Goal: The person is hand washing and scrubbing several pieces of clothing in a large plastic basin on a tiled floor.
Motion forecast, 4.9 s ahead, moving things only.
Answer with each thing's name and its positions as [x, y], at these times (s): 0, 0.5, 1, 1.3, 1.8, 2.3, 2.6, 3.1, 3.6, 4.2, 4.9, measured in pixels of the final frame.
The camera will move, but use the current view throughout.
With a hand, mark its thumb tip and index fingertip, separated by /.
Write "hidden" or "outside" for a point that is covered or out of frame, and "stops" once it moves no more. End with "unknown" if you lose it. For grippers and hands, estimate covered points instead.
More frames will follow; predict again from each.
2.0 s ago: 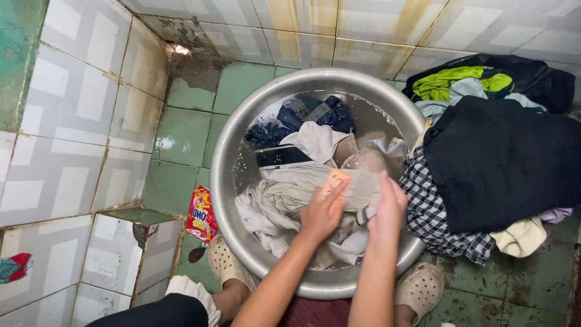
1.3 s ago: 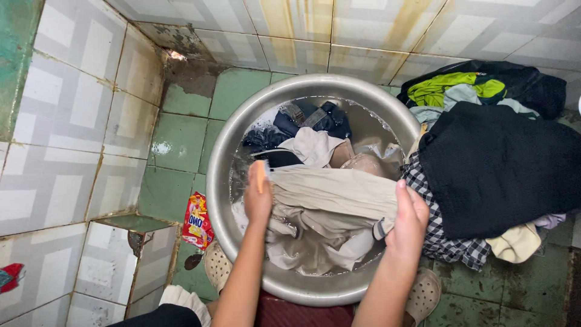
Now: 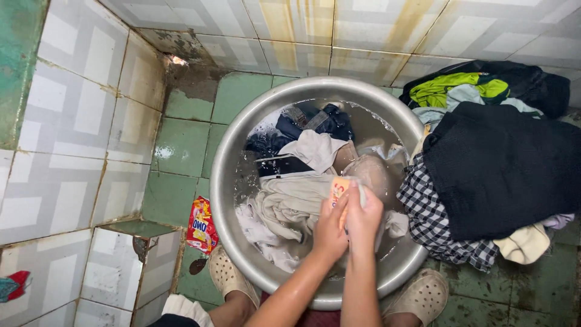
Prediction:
orange scrub brush: [340, 194] [337, 195] [342, 189] [259, 174] [275, 181] [275, 187] [276, 185] [262, 175] [260, 177] [301, 184] [324, 196]
beige shirt with striped trim: [298, 200] [294, 196] [293, 197] [321, 200] [319, 198] [323, 179] [325, 179] [326, 185] [321, 190] [324, 183] [312, 190]
left hand: [340, 208]/[335, 184] [344, 215]/[342, 189] [334, 208]/[338, 191] [275, 181]/[263, 165] [289, 191]/[280, 172] [287, 192]/[275, 174] [283, 189]/[268, 175] [283, 185]/[264, 166] [275, 184]/[259, 165] [309, 194]/[294, 176] [330, 208]/[332, 190]
right hand: [360, 184]/[352, 187] [356, 187]/[348, 188] [346, 188]/[337, 190] [381, 196]/[369, 192] [358, 189]/[354, 194] [334, 196]/[354, 192] [338, 195]/[344, 197] [368, 183]/[359, 180] [364, 188]/[353, 186] [370, 192]/[361, 189] [367, 198]/[360, 195]

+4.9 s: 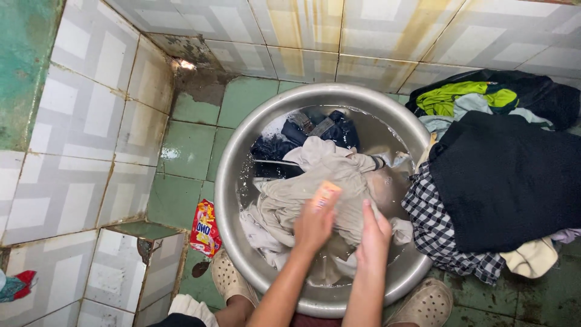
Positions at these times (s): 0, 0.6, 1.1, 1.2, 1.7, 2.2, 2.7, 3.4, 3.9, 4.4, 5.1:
orange scrub brush: [325, 198] [281, 179] [309, 188] [267, 181] [279, 184] [286, 183] [299, 187] [267, 186] [266, 187] [267, 187] [309, 192]
beige shirt with striped trim: [313, 193] [331, 193] [332, 193] [328, 195] [330, 194] [329, 193] [329, 192] [325, 194] [322, 192] stops
left hand: [331, 211]/[333, 192] [293, 189]/[287, 171] [318, 204]/[318, 188] [284, 188]/[277, 171] [295, 194]/[287, 177] [297, 192]/[290, 172] [306, 200]/[302, 180] [285, 192]/[273, 174] [281, 194]/[270, 177] [282, 192]/[273, 174] [313, 202]/[306, 185]
right hand: [368, 201]/[361, 198] [379, 206]/[375, 202] [389, 201]/[381, 198] [386, 203]/[377, 200] [386, 200]/[375, 197] [375, 198]/[366, 196] [370, 196]/[360, 192] [373, 197]/[365, 192] [370, 193]/[361, 189] [384, 195]/[374, 190] [358, 192]/[350, 191]

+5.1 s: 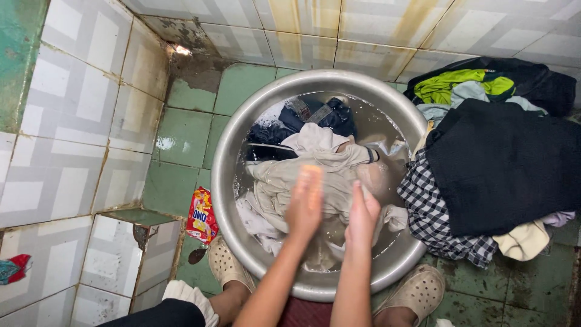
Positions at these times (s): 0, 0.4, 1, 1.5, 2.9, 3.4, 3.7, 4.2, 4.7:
orange scrub brush: [310, 184] [259, 173] [278, 181] [261, 176] [268, 166] stops
beige shirt with striped trim: [322, 182] [326, 185] [324, 185] [328, 188] [331, 225] [305, 207] [330, 203] [328, 209] [346, 215]
left hand: [315, 195]/[308, 178] [276, 179]/[263, 163] [294, 186]/[281, 171] [280, 183]/[263, 165] [286, 186]/[286, 175] [305, 184]/[305, 172] [304, 207]/[303, 166] [315, 200]/[313, 195] [300, 185]/[317, 180]
right hand: [360, 185]/[352, 184] [376, 192]/[367, 186] [359, 189]/[350, 189] [378, 196]/[372, 191] [421, 300]/[379, 291] [314, 237]/[329, 185] [356, 211]/[357, 185] [352, 203]/[344, 192] [382, 214]/[364, 186]

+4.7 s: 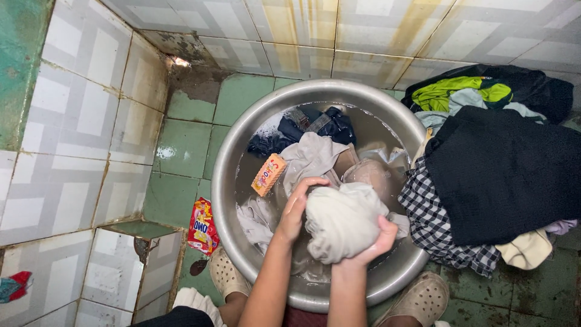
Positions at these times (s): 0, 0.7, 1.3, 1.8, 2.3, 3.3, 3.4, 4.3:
orange scrub brush: [269, 174] [269, 174] [269, 174] [269, 174] [269, 174] [269, 174] [269, 174] [279, 167]
beige shirt with striped trim: [345, 221] [352, 228] [338, 210] [344, 218] [351, 207] [551, 107] [526, 102] [463, 88]
left hand: [300, 191]/[316, 187] [289, 203]/[343, 188] [328, 233]/[324, 196] [337, 217]/[331, 209] [335, 197]/[338, 187] [525, 147]/[518, 94] [513, 148]/[515, 100] [277, 157]/[281, 145]
right hand: [381, 219]/[363, 191] [407, 227]/[385, 195] [328, 233]/[354, 181] [346, 226]/[349, 204] [356, 208]/[360, 195] outside [570, 139]/outside [509, 153]/[562, 132]

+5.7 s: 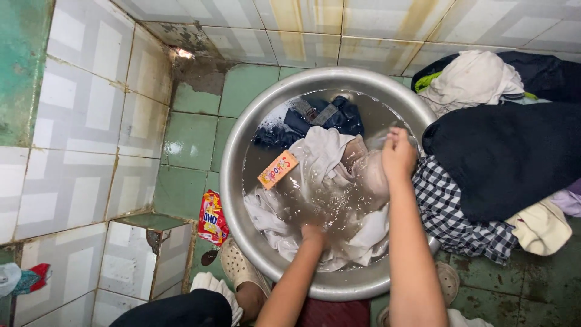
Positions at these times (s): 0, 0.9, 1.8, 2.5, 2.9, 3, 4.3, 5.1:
orange scrub brush: [278, 169] [278, 169] [279, 165] [340, 178] [282, 163] [339, 178] [291, 186] [289, 183]
pale blue patterned garment: [389, 141] [363, 184] [357, 182] [367, 180] [356, 179] [364, 180] [348, 187] [331, 205]
left hand: [328, 231]/[324, 221] [325, 236]/[323, 226] [296, 174]/[274, 158] [338, 189]/[335, 171] [294, 170]/[285, 151] [337, 193]/[341, 175] [308, 195]/[282, 174] [303, 193]/[282, 175]
right hand: [383, 144]/[383, 136] [355, 182]/[350, 190] [349, 193]/[345, 201] [352, 197]/[346, 205] [334, 202]/[332, 207] [332, 206]/[333, 207] [367, 177]/[365, 180] [356, 234]/[348, 221]

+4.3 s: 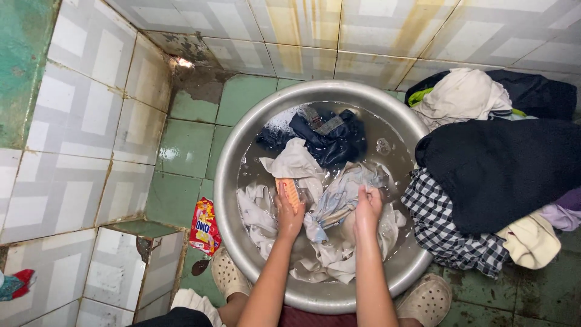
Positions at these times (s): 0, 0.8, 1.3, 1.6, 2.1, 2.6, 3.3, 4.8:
orange scrub brush: [288, 193] [286, 190] [279, 182] [285, 179] [302, 172] [279, 176] [341, 205] [303, 186]
pale blue patterned garment: [343, 195] [325, 213] [292, 206] [302, 197] [321, 197] [323, 198] [314, 199] [332, 188]
left hand: [304, 202]/[279, 182] [299, 200]/[279, 182] [298, 208]/[287, 189] [287, 211]/[280, 197] [309, 195]/[301, 162] [301, 186]/[282, 165] [347, 216]/[343, 193] [312, 195]/[291, 174]
right hand: [362, 186]/[361, 188] [349, 242]/[341, 229] [322, 173]/[322, 177] [345, 187]/[340, 186] [344, 187]/[338, 186] [364, 176]/[355, 174] [370, 180]/[360, 181] [358, 178]/[347, 183]

